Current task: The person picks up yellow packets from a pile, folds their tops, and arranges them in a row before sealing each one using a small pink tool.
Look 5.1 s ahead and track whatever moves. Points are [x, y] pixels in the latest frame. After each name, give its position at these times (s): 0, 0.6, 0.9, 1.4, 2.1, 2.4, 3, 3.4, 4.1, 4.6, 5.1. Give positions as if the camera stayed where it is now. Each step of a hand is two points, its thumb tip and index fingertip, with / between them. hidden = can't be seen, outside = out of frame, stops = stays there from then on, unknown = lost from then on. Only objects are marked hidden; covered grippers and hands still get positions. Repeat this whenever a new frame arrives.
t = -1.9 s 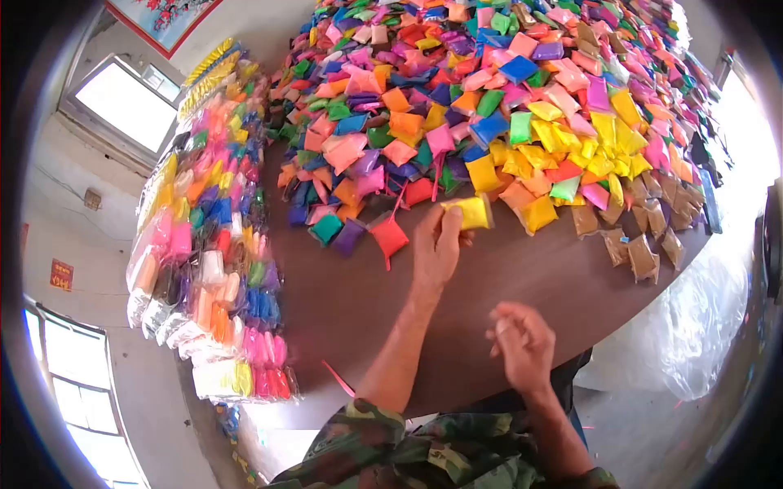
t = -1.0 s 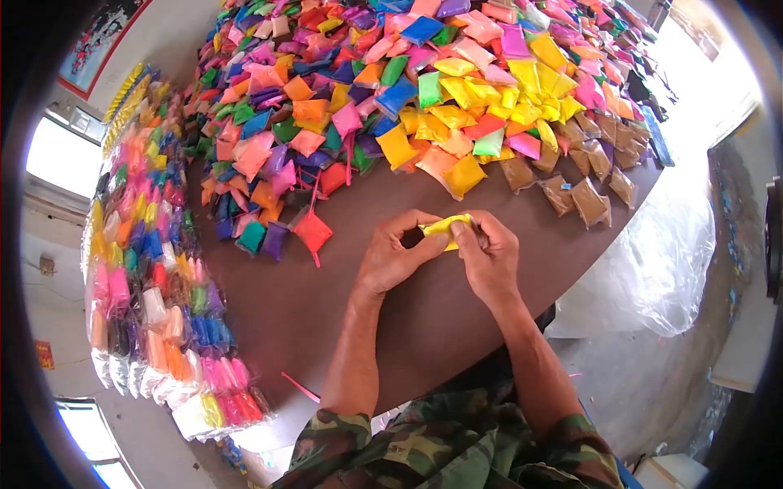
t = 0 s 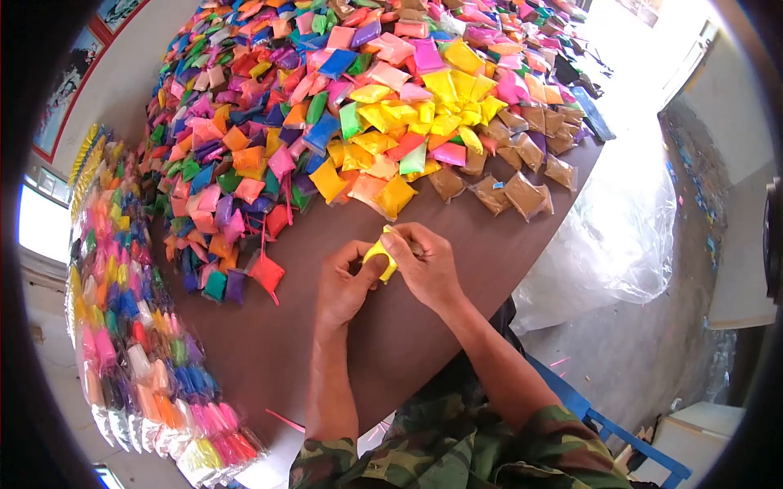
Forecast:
lemon yellow packet: [382, 254] [393, 240] [385, 235] [385, 257] [375, 297] [371, 292] [439, 203] [457, 114] stops
golden yellow packet: [327, 181] [327, 181] [327, 181] [327, 181] [327, 181] [327, 181] [327, 181] [327, 181] [328, 215] [330, 254] [334, 275]
left hand: [383, 257]/[382, 257] [387, 257]/[390, 250] [382, 253]/[381, 256] [366, 255]/[374, 243] [368, 298]/[369, 296] [365, 292]/[366, 292] [370, 291]/[373, 288] [371, 292]/[373, 287] [373, 180]/[334, 149] [343, 247]/[329, 228] [347, 168]/[340, 152]
right hand: [385, 237]/[386, 239] [392, 237]/[390, 233] [382, 241]/[379, 232] [379, 256]/[373, 245] [389, 304]/[385, 283] [391, 301]/[387, 280] [454, 215]/[447, 202] [464, 166]/[466, 153] [431, 235]/[430, 223] stops

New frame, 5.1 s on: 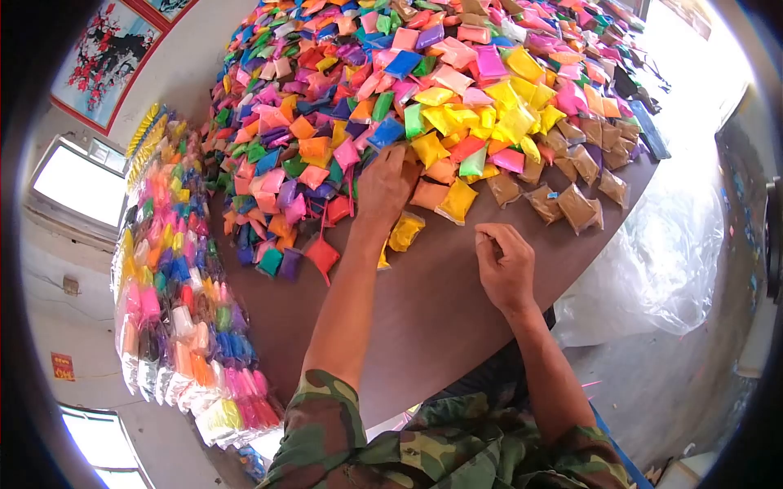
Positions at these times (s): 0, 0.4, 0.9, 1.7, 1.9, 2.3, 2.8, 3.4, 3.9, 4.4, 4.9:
crumpled golden yellow packet: [406, 231] [406, 231] [412, 262] [407, 270] stops
golden yellow packet: [458, 200] [458, 200] [458, 200] [460, 192] [460, 190] [439, 246] [452, 253] stops
golden yellow packet: [428, 149] [417, 160] [398, 233] [391, 232] stops
golden yellow packet: hidden hidden hidden [484, 172] [482, 176] [422, 235] stops
golden yellow packet: hidden hidden hidden hidden hidden hidden hidden [427, 190] [412, 214] stops
light orange packet: [442, 170] [442, 170] [442, 170] [442, 170] [442, 170] [442, 170] [442, 188] [442, 208] [452, 217] [483, 197] [482, 201]
light green packet: [414, 120] [414, 120] [414, 120] [414, 120] [414, 120] [414, 120] [414, 120] [414, 120] [414, 120] [414, 120] [430, 114]
left hand: [409, 165]/[404, 149] [420, 174]/[406, 161] [415, 226]/[400, 215] [471, 193]/[456, 186] [469, 189]/[458, 185] [414, 200]/[401, 185] [445, 152]/[436, 148] [415, 202]/[409, 194] [400, 232]/[395, 215] [470, 206]/[461, 191] [448, 119]/[430, 88]

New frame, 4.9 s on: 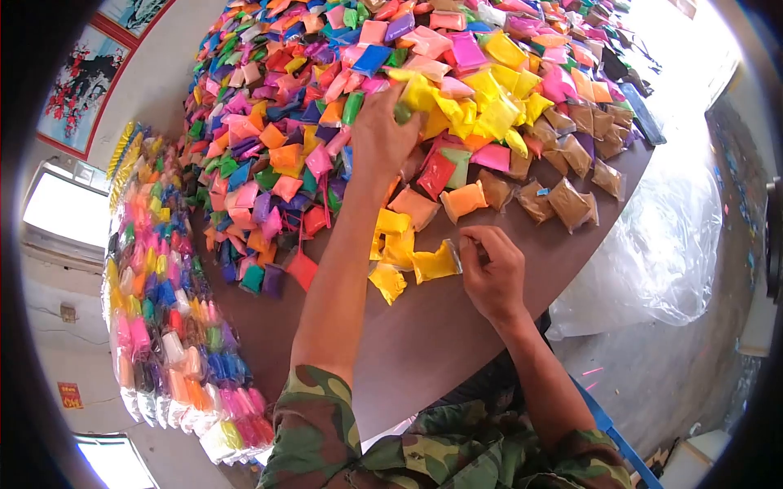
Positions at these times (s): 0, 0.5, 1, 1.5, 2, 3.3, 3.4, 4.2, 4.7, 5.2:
golden yellow packet: [345, 288] [345, 288] [345, 288] [345, 288] [345, 288] [345, 288] [345, 288] [339, 291] [360, 367] [397, 375]
golden yellow packet: hidden [401, 131] [385, 156] [368, 184] [364, 270] [364, 270] [364, 270] [364, 270] [382, 314] [382, 312]
light green packet: [401, 112] [436, 81] [425, 150] stops
left hand: [423, 116]/[401, 84] [431, 87]/[416, 64] [429, 151]/[415, 119] [364, 185]/[357, 176] [332, 224]/[335, 228] [359, 204]/[337, 186] [343, 217]/[327, 205] [353, 285]/[336, 270] [337, 354]/[346, 339] [400, 371]/[396, 357]
right hand: [467, 242]/[465, 233] [464, 241]/[463, 233] [466, 243]/[465, 233] [466, 240]/[465, 232] [465, 242]/[464, 235] [465, 242]/[464, 234] [464, 241]/[463, 235] [459, 243]/[460, 234] [450, 314]/[459, 289] [410, 365]/[411, 352]

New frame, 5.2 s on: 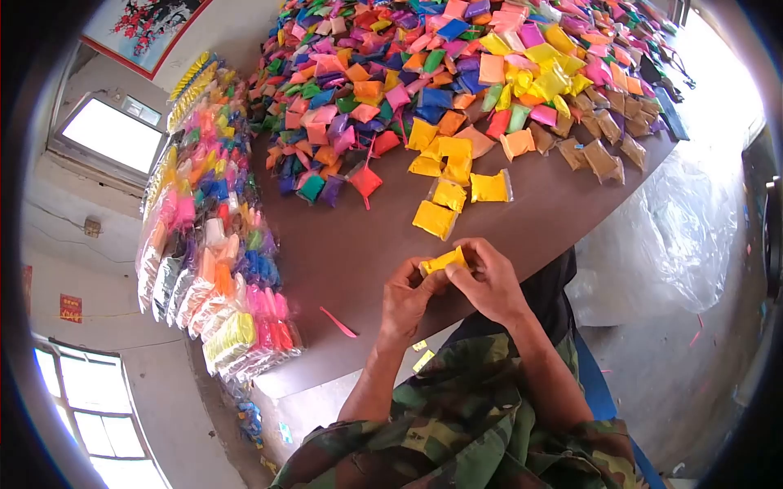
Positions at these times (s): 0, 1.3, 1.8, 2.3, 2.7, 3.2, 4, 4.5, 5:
left hand: [442, 272]/[439, 263] [431, 266]/[431, 273] [434, 261]/[438, 266] [419, 253]/[421, 259] [423, 257]/[424, 263] [428, 259]/[431, 262] [441, 254]/[444, 254] [439, 258]/[439, 250] [424, 255]/[428, 254]

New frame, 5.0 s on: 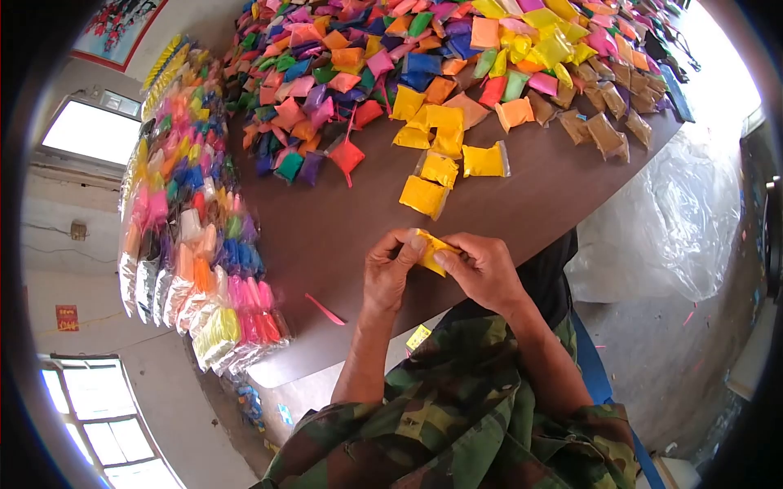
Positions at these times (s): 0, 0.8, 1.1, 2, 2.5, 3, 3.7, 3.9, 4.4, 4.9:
left hand: [413, 238]/[418, 236] [428, 253]/[429, 243] [427, 253]/[430, 242] [423, 249]/[423, 241] [422, 250]/[421, 236] [410, 248]/[400, 228] [417, 254]/[414, 249] [411, 252]/[412, 247] stops
right hand: [436, 256]/[440, 248] [446, 247]/[440, 242] [447, 248]/[441, 242] [439, 262]/[443, 251] [435, 264]/[439, 241] [433, 277]/[433, 246] [427, 270]/[423, 256] stops

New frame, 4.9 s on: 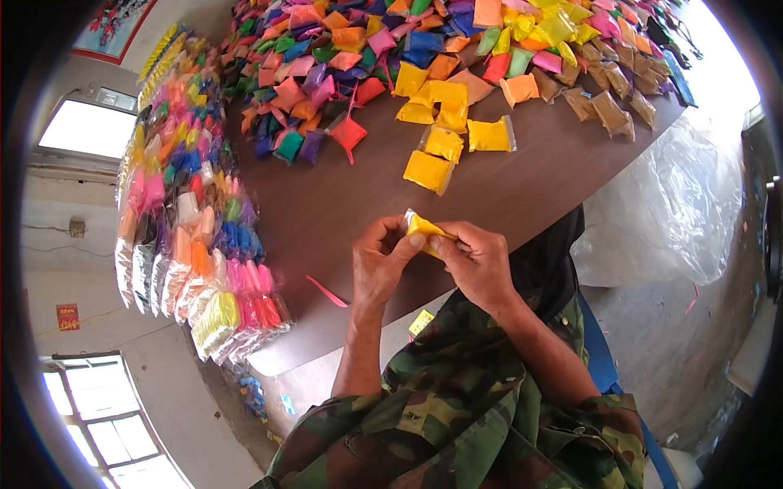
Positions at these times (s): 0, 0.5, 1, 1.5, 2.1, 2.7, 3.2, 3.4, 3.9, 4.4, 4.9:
golden yellow packet: [426, 233] [425, 234] [423, 235] [418, 234] [421, 239] [421, 235] [422, 231] [430, 234] [393, 216] [371, 212] [371, 212]
left hand: [416, 232]/[412, 221] [411, 230]/[406, 220] [410, 237]/[405, 226] [410, 238]/[403, 223] [417, 235]/[410, 222] [408, 221]/[408, 211] [425, 240]/[413, 210] [431, 248]/[421, 219] [393, 231]/[384, 218] [331, 186]/[325, 179] [361, 169]/[351, 158]

